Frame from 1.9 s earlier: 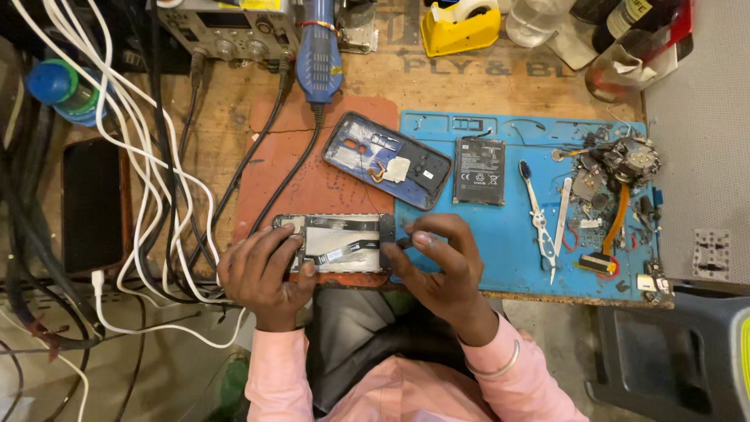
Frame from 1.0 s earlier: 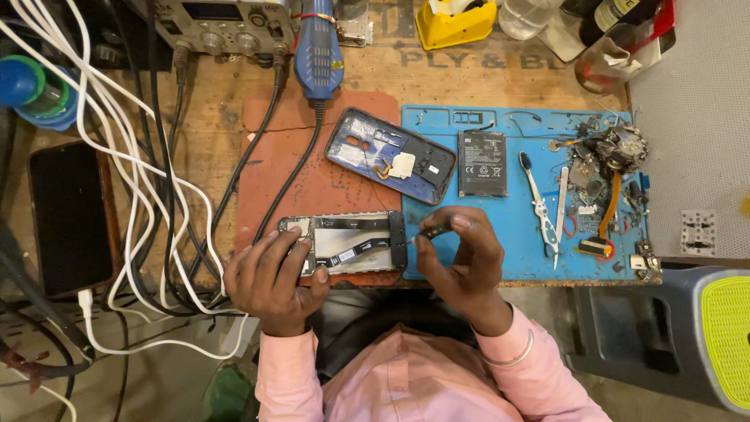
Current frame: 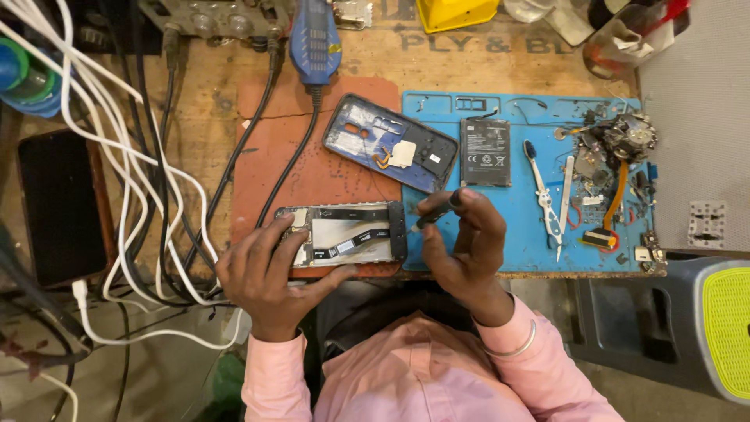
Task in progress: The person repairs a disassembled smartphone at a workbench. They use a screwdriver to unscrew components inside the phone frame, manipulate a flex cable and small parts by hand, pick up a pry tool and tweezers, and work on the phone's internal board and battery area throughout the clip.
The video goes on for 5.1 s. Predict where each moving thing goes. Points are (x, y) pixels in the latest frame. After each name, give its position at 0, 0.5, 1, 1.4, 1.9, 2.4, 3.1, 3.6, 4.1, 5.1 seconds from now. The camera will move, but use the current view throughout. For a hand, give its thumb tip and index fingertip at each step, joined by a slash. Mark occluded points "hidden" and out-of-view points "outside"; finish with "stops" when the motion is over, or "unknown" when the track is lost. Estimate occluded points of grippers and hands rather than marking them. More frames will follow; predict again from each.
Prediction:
dark green precision screwdriver: (435, 213) (439, 221) (436, 218) (463, 200) (444, 222) (461, 222) (461, 145) (467, 228) (433, 256) (488, 143)
left hand: (355, 254)/(304, 229) (346, 264)/(301, 238) (344, 265)/(299, 239) (345, 267)/(299, 242) (346, 264)/(300, 241) (345, 267)/(299, 242) stops
right hand: (428, 216)/(472, 182) (419, 234)/(467, 206) (419, 234)/(468, 197) (451, 212)/(522, 177) (433, 230)/(482, 195) (446, 229)/(513, 200) (452, 156)/(464, 122) (457, 242)/(492, 203) (428, 268)/(463, 249) (483, 157)/(490, 135)

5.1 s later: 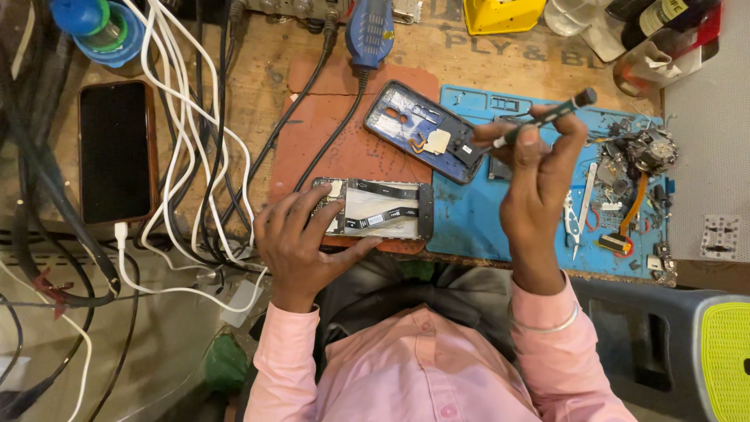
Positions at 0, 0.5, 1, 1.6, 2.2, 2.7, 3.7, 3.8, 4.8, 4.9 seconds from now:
dark green precision screwdriver: (536, 122) (473, 228) (470, 225) (464, 226) stops
right hand: (530, 133)/(537, 116) (461, 240)/(508, 217) (459, 238)/(501, 216) (454, 238)/(490, 219) (456, 240)/(485, 218) (441, 237)/(482, 219) (448, 237)/(486, 218) (453, 238)/(489, 216) (446, 240)/(483, 216) (447, 236)/(484, 215)

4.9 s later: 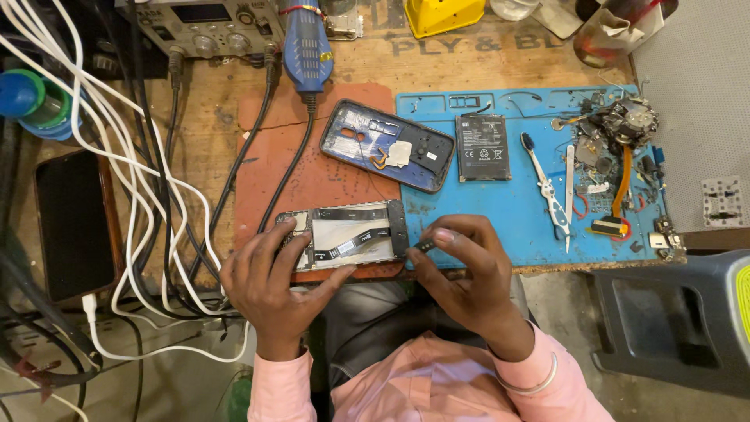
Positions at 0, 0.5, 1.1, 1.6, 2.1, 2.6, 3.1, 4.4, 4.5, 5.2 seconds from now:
dark green precision screwdriver: (425, 245) (429, 245) (434, 235) (435, 227) (450, 218) (464, 121) (459, 124) (424, 223) (422, 228) (407, 242)
left hand: (346, 258)/(306, 240) (346, 259)/(304, 239) (345, 261)/(300, 238) (345, 256)/(300, 235) (343, 256)/(299, 234) (342, 256)/(298, 234) (342, 256)/(298, 234) (343, 257)/(261, 221) stops
right hand: (419, 252)/(444, 227) (419, 254)/(451, 227) (419, 253)/(453, 220) (420, 244)/(459, 210) (436, 238)/(491, 192) (454, 134)/(458, 109) (448, 140)/(456, 104) (418, 241)/(451, 202) (418, 244)/(447, 205) (406, 251)/(429, 225)

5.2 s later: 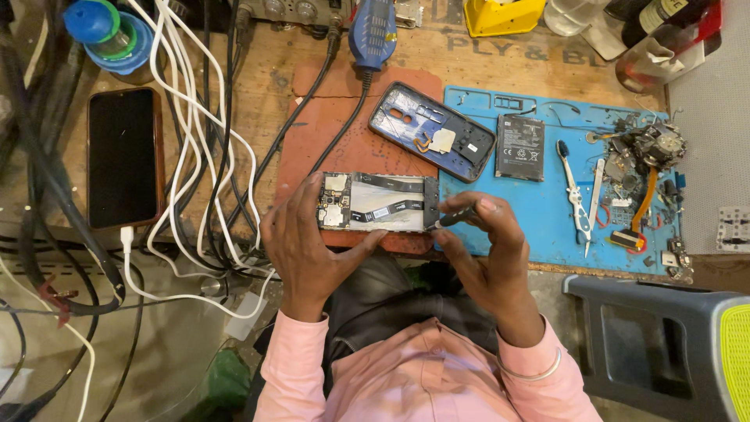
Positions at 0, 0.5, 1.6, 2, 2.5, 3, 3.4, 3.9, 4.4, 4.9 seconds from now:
dark green precision screwdriver: (455, 217) (457, 212) (457, 209) (457, 208) (462, 207) (479, 196) (523, 114) (513, 108) (540, 171) (509, 184)
left hand: (381, 231)/(315, 179) (381, 229)/(317, 181) (380, 226)/(327, 181) stops
right hand: (446, 229)/(485, 200) (446, 227)/(481, 195) (445, 224)/(481, 191) (444, 225)/(484, 192) (447, 221)/(491, 188) (461, 216)/(523, 172) (505, 125)/(523, 101) (498, 121)/(516, 93) (520, 183)/(532, 165) (490, 191)/(509, 174)

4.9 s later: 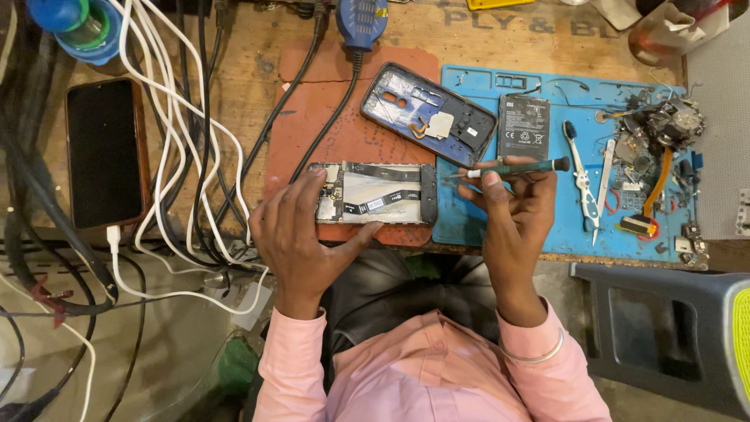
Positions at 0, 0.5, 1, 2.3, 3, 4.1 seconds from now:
dark green precision screwdriver: (511, 170) (502, 164) (535, 162) (447, 164) (466, 164) (582, 191)
small black plastic speaker cover: (429, 195) (429, 195) (445, 196) stops
left hand: (377, 218)/(320, 175) (377, 218)/(323, 178) (377, 218)/(326, 179) (377, 219)/(326, 180) (377, 220)/(327, 181) (398, 197)/(346, 157)
right hand: (491, 178)/(512, 160) (485, 173)/(504, 154) (519, 166)/(531, 146) (432, 165)/(436, 158) (445, 168)/(446, 161) (558, 170)/(544, 170)

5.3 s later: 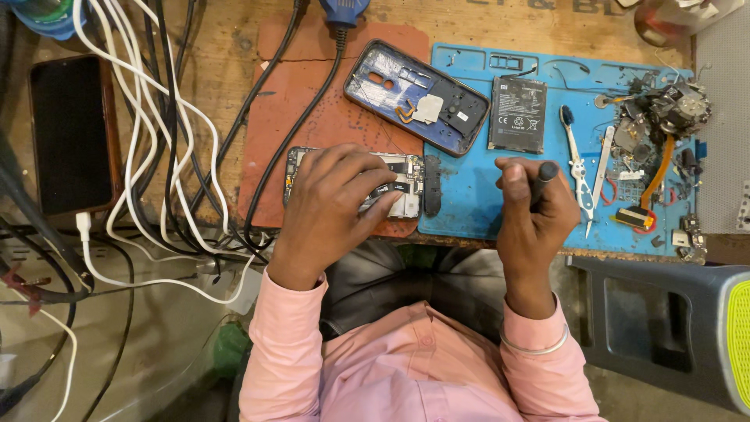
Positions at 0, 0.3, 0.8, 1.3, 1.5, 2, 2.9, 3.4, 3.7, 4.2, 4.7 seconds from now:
dark green precision screwdriver: (537, 190) (536, 199) (483, 197) (483, 197) (482, 197) (485, 196) (461, 205) (446, 229) (449, 235) (450, 238) (457, 229)
straight black flex cable: (394, 166) (394, 166) (394, 167) (392, 168) (392, 169) (379, 187) (314, 131) stops
left hand: (396, 198)/(389, 175) (401, 199)/(385, 161) (421, 205)/(388, 157) (425, 197)/(393, 150) (426, 197)/(393, 155) (410, 190)/(390, 179) (428, 218)/(408, 137) (417, 220)/(412, 154) (416, 224)/(409, 164) (417, 222)/(407, 172) (419, 228)/(404, 153)
right hand: (516, 164)/(505, 164) (528, 177)/(503, 176) (455, 180)/(461, 175) (454, 181)/(459, 175) (452, 184)/(458, 173) (462, 182)/(463, 171) (442, 198)/(451, 181) (428, 219)/(435, 201) (433, 225)/(437, 208) (432, 226)/(436, 210) (438, 218)/(447, 206)

